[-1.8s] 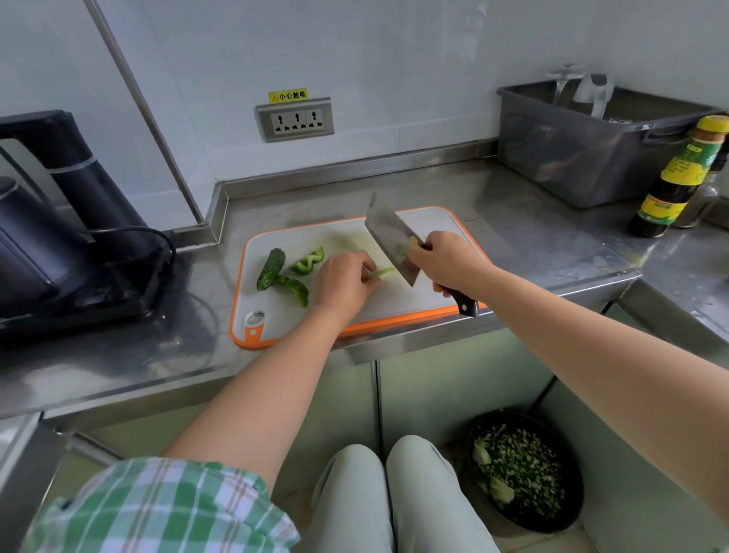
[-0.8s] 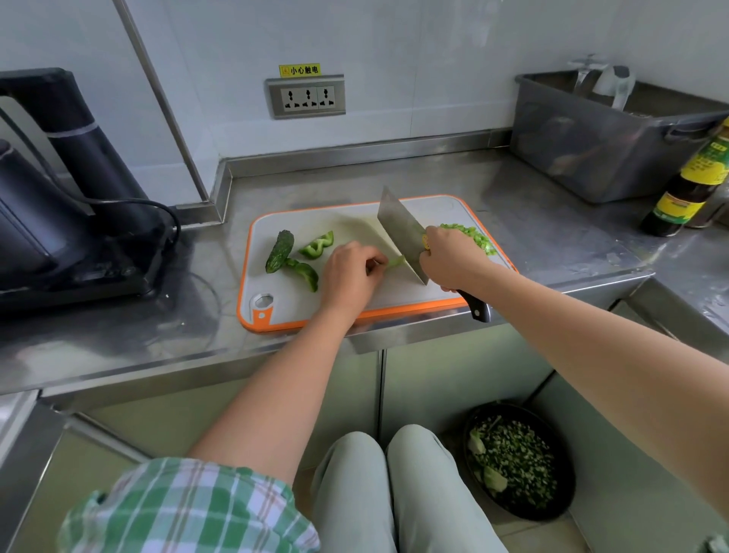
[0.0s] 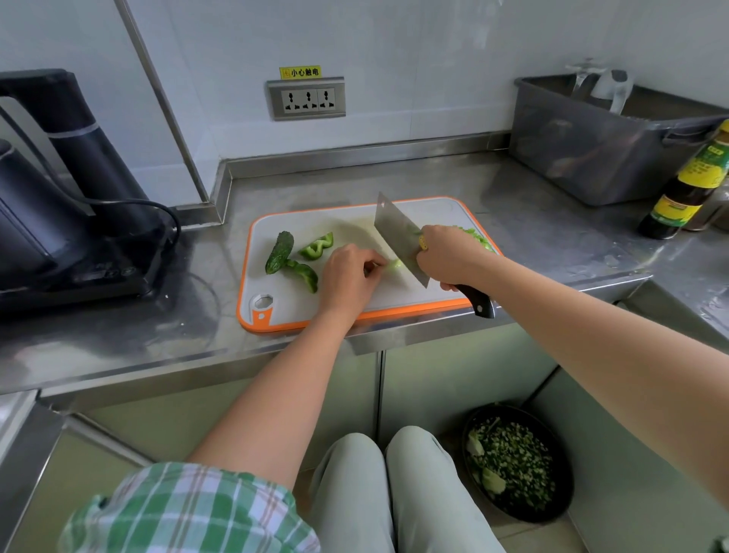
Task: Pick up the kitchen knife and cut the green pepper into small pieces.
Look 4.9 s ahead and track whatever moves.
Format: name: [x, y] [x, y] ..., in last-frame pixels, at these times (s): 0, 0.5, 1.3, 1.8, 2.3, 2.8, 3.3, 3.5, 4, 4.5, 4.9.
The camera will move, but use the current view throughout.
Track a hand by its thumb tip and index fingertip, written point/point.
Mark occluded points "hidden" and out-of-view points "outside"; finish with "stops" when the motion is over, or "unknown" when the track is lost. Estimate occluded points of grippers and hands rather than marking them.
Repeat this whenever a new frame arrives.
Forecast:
steel cleaver with black handle: [409, 245] [407, 248] [403, 241] [402, 241] [400, 243] [399, 247] [397, 247] [396, 253] [397, 251] [395, 253] [394, 246]
right hand: [437, 253]/[431, 253] [432, 256]/[427, 256] [426, 255]/[424, 254] [425, 256]/[422, 255] [422, 258]/[420, 257] stops

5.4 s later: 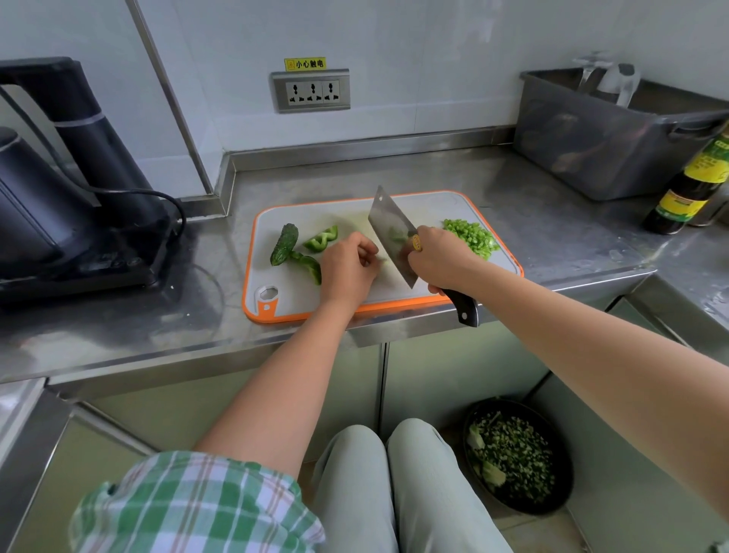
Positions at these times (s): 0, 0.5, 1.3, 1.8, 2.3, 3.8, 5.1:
steel cleaver with black handle: [400, 242] [396, 251] [444, 243] [423, 251] [423, 250] [410, 249] [378, 253]
curved green pepper piece: [310, 263] [310, 263] [310, 263] [315, 278] [311, 274] [371, 251] [349, 259]
left hand: [375, 263]/[375, 255] [375, 262]/[373, 255] [356, 258]/[365, 251] [329, 272]/[309, 255] [317, 271]/[304, 253] [367, 262]/[339, 253] [341, 260]/[346, 254]
right hand: [426, 253]/[421, 254] [419, 258]/[418, 263] [463, 256]/[460, 261] [441, 268]/[438, 277] [441, 264]/[436, 268] [436, 262]/[428, 265] [402, 262]/[398, 265]

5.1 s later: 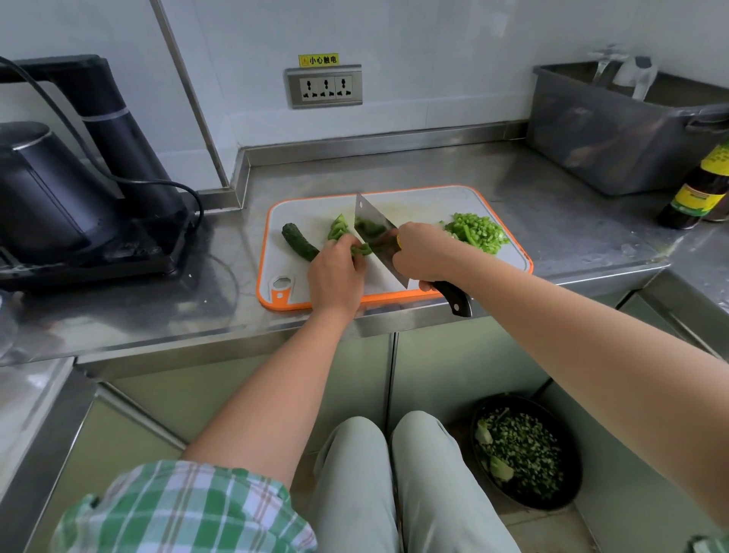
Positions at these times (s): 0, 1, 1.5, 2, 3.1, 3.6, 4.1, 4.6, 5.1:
steel cleaver with black handle: [388, 244] [411, 224] [409, 221] [402, 229] [393, 227] [425, 217] [447, 207] [441, 218] [430, 222]
curved green pepper piece: [360, 249] [334, 250] stops
wavy green pepper piece: [338, 228] [341, 228] [372, 236] [370, 242] [364, 239] [385, 233] [404, 232] [405, 234] [397, 237]
dark green cucumber piece: [298, 242] [294, 230] [307, 225] [308, 224] [309, 221] [318, 231] stops
left hand: [352, 251]/[357, 246] [352, 236]/[333, 235] [367, 239]/[366, 227] [371, 243]/[374, 236] [370, 240]/[360, 233] [379, 254]/[379, 239] [395, 234]/[395, 217] [382, 231]/[405, 205] [396, 232]/[398, 224]
right hand: [411, 253]/[408, 256] [430, 236]/[427, 236] [426, 232]/[430, 237] [425, 239]/[418, 243] [414, 238]/[411, 239] [439, 232]/[435, 233] [458, 221]/[454, 225] [446, 229]/[451, 235] [456, 229]/[450, 237]

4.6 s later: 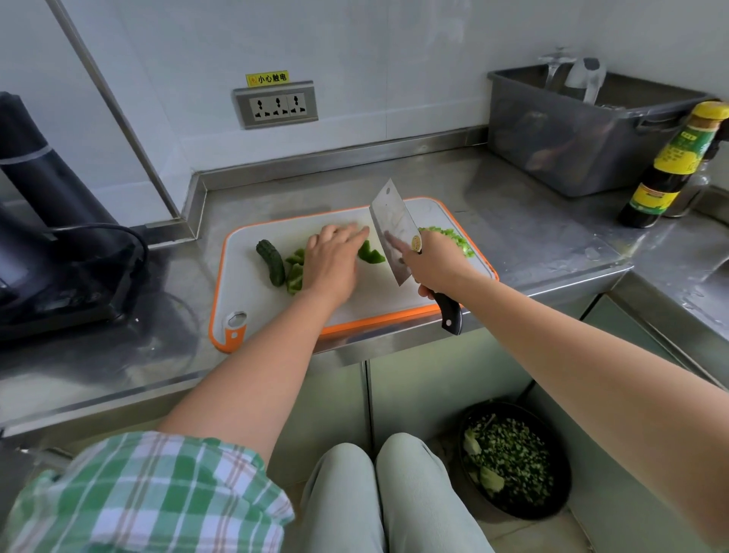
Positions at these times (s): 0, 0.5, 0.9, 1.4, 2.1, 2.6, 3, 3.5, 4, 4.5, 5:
steel cleaver with black handle: [401, 237] [387, 244] [380, 253] [392, 258] [394, 255] [392, 262] [384, 264] [386, 256] [388, 267] [381, 253] [386, 266]
wavy green pepper piece: [369, 253] [360, 257] [360, 257] [369, 264] [370, 274] stops
left hand: [343, 254]/[364, 225] [357, 253]/[359, 245] [362, 257]/[359, 251] [367, 256]/[363, 259] [367, 275]/[362, 263] [364, 265]/[359, 271] stops
right hand: [406, 248]/[413, 254] [414, 251]/[409, 259] [406, 261]/[402, 261] [416, 265]/[414, 271] [417, 264]/[416, 263] [414, 268]/[416, 268] [405, 273]/[403, 276] [410, 266]/[409, 266] [409, 277]/[406, 285] [405, 267]/[401, 267] [410, 275]/[410, 281]

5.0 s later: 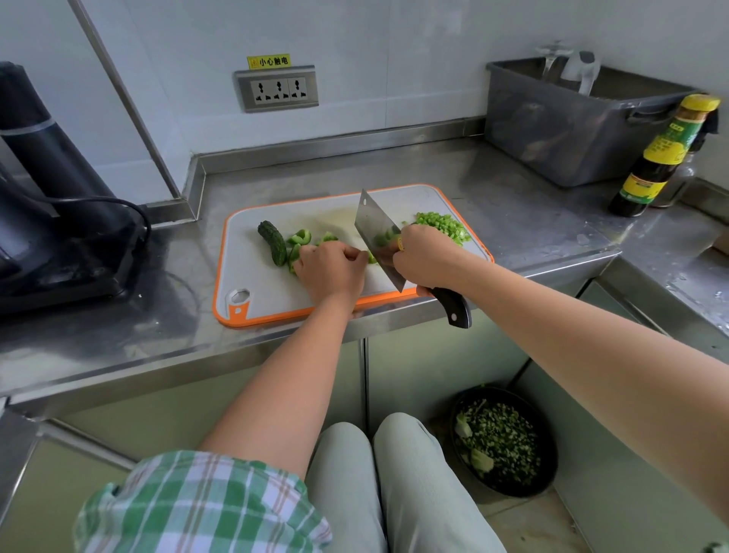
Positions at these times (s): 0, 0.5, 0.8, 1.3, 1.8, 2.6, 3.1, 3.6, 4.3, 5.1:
steel cleaver with black handle: [387, 245] [377, 243] [382, 233] [421, 212] [417, 219] [412, 209] [410, 222] [412, 223] [404, 221] [399, 235]
left hand: [361, 249]/[362, 253] [363, 251]/[363, 255] [363, 249]/[361, 252] [357, 263]/[374, 236] [373, 256]/[376, 246] [386, 219]/[392, 210] [365, 248]/[368, 244] [367, 250]/[367, 241] [344, 228]/[353, 229] [369, 250]/[373, 243]
right hand: [411, 254]/[410, 259] [394, 258]/[394, 264] [401, 244]/[399, 249] [433, 223]/[429, 226] [430, 233]/[427, 236] [422, 223]/[427, 234] [421, 234]/[422, 242] [425, 236]/[434, 243] [419, 234]/[412, 238] [425, 234]/[424, 241]

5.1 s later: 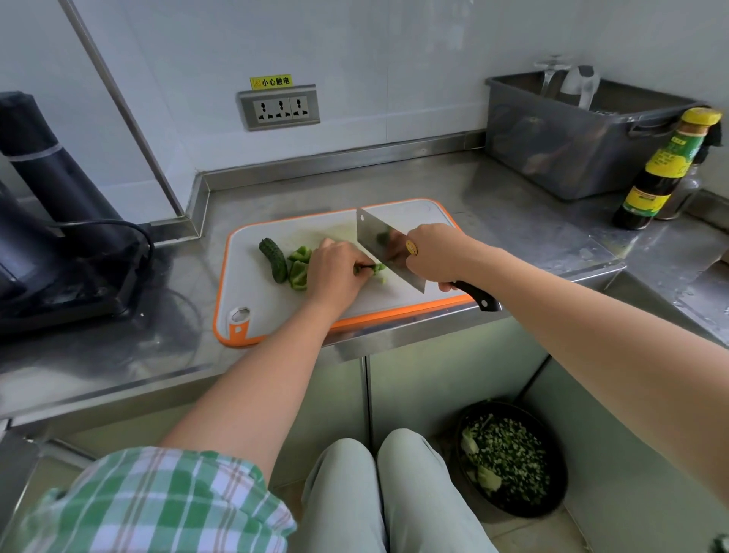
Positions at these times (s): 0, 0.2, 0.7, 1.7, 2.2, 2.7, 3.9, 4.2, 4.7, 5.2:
steel cleaver with black handle: [399, 252] [388, 254] [383, 254] [383, 251] [385, 244] [378, 252] [381, 259] [382, 247] [376, 256] [375, 259]
left hand: [369, 267]/[374, 260] [368, 267]/[371, 262] [366, 271]/[369, 271] [367, 267]/[368, 271] [368, 273]/[372, 271] [365, 272]/[369, 272] stops
right hand: [424, 251]/[424, 259] [414, 260]/[411, 262] [406, 261]/[403, 263] [409, 259]/[406, 264] [411, 255]/[407, 257] [403, 262]/[400, 265] [403, 267]/[404, 272] [403, 255]/[403, 259] [397, 264]/[397, 269] [396, 265]/[396, 271]

